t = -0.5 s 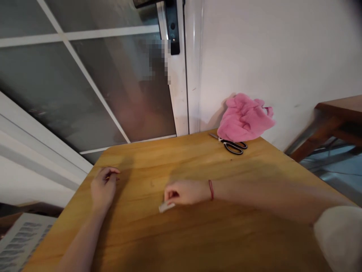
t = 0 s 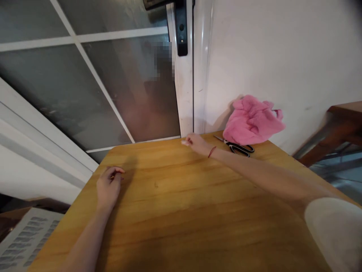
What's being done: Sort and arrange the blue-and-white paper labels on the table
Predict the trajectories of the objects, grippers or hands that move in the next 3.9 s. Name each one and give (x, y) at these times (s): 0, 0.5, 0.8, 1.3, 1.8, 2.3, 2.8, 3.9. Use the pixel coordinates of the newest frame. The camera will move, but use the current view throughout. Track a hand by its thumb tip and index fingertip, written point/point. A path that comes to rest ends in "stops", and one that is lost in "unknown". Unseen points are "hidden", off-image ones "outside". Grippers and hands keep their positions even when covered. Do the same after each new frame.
small white folded paper: (185, 143) (169, 152) (171, 149) (181, 136) (139, 184) (151, 151) (161, 137) (110, 156)
right hand: (186, 140)/(187, 145) (167, 158)/(167, 156) (170, 148)/(172, 149) (179, 140)/(176, 142) (140, 182)/(141, 180) (152, 152)/(151, 153) (161, 138)/(159, 139) (106, 156)/(109, 153)

